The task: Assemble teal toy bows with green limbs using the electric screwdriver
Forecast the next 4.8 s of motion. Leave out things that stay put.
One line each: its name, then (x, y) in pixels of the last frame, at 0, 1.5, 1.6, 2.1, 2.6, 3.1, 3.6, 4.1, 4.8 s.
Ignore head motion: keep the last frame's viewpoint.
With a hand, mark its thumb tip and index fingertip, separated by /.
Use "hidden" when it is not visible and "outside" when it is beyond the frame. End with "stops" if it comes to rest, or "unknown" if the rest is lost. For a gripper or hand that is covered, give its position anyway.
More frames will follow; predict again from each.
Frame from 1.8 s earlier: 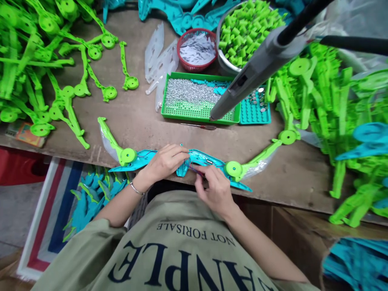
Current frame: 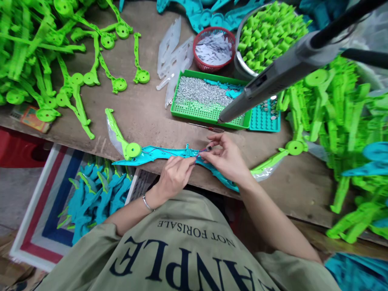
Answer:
small switch with thin wires: (203, 152) (201, 153) (199, 153) (198, 150) (197, 150) (197, 150) (194, 151) (196, 152) (196, 156)
left hand: (192, 166)/(197, 160) (196, 163)/(194, 155) (190, 160)/(191, 144) (193, 158)/(194, 146) (191, 164)/(196, 164) (188, 167)/(197, 162) (195, 176)/(197, 162) (192, 175)/(196, 163) (192, 175)/(196, 163)
right hand: (199, 153)/(207, 140) (200, 159)/(205, 133) (201, 159)/(203, 133) (202, 156)/(203, 134) (196, 156)/(205, 133) (202, 154)/(201, 141) (199, 144)/(189, 143) (201, 151)/(193, 150) (199, 153)/(196, 156)

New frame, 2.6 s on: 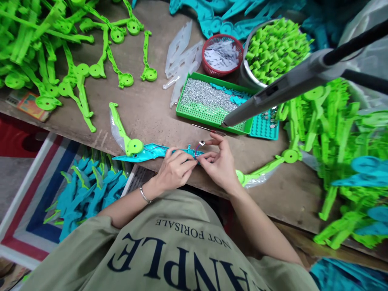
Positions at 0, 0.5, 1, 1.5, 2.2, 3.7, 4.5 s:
left hand: (192, 165)/(197, 164) (189, 168)/(198, 163) (195, 176)/(198, 164) stops
right hand: (198, 157)/(208, 135) (204, 155)/(204, 142) (202, 146)/(192, 144) (203, 152)/(196, 151) (201, 154)/(198, 157) (199, 149)/(195, 151) (201, 160)/(195, 162)

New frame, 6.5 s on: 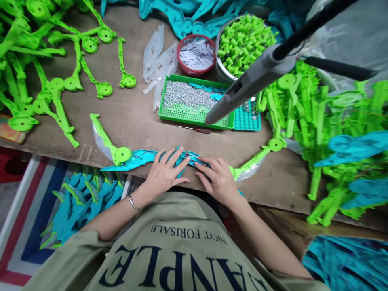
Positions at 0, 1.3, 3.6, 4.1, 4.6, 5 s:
teal bow cover shell: hidden hidden (210, 31) outside (206, 76) (203, 146)
right hand: (198, 172)/(193, 165) (201, 157)/(196, 156) (241, 22)/(238, 10) outside unknown

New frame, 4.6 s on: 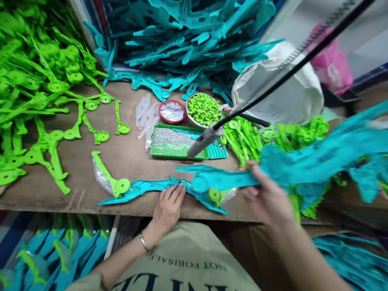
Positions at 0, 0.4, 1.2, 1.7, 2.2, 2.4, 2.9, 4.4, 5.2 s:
teal bow cover shell: (185, 124) (192, 176) (189, 177) stops
small green plastic peg: hidden hidden (212, 107) (222, 137) (229, 170) (228, 169) (228, 167) hidden hidden
small green plastic peg: hidden hidden hidden hidden hidden hidden hidden (216, 104) (197, 175)
left hand: (176, 200)/(185, 190) (181, 208)/(186, 200) (180, 205)/(189, 197) (182, 204)/(193, 192) (189, 200)/(197, 187) (194, 200)/(197, 186) (196, 201)/(196, 183) (194, 203)/(194, 190) (196, 205)/(194, 190)

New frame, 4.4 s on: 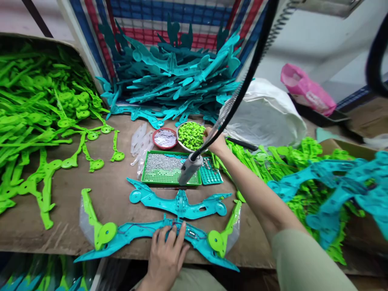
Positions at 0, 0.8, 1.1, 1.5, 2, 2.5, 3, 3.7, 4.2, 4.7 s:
small green plastic peg: (204, 133) (187, 207) (146, 234) (143, 235) (138, 194) (139, 191) (139, 188) (140, 189) hidden hidden
left hand: (187, 241)/(186, 224) (189, 245)/(187, 224) (191, 247)/(186, 227) (185, 248)/(189, 239) (189, 247)/(184, 224) (189, 246)/(183, 224) (188, 245)/(183, 223) (187, 243)/(182, 223) (187, 244)/(183, 223) (180, 248)/(183, 233)
right hand: (205, 137)/(202, 136) (189, 206)/(188, 206) (157, 204)/(152, 209) (151, 238)/(148, 244) (146, 194)/(141, 198) (143, 189)/(140, 192) (142, 189)/(140, 192) (144, 190)/(145, 194) (172, 199)/(164, 199) (202, 209)/(193, 207)

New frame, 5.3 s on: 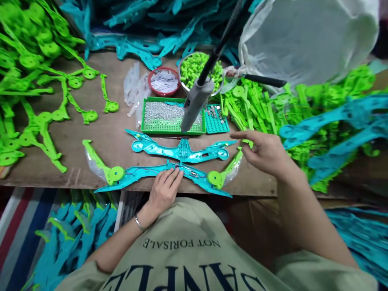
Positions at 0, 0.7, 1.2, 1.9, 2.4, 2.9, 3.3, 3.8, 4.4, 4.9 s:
teal bow cover shell: (183, 152) (181, 152) (181, 154) (216, 159) (213, 159) (183, 152) (180, 158) (176, 165) (173, 167) (171, 167)
left hand: (174, 184)/(185, 171) (171, 191)/(184, 178) (169, 181)/(187, 170) (173, 186)/(184, 175) (170, 185)/(183, 174) (174, 180)/(186, 170) (177, 182)/(187, 170) (175, 184)/(186, 174) (140, 200)/(139, 195) (95, 162)/(102, 161)
right hand: (240, 145)/(226, 139) (207, 158)/(193, 151) (203, 165)/(195, 146) (223, 174)/(215, 158) (222, 171)/(218, 155) (196, 163)/(188, 144) (191, 166)/(183, 148) (184, 171)/(179, 155) (184, 173)/(176, 156) (184, 172)/(174, 158)

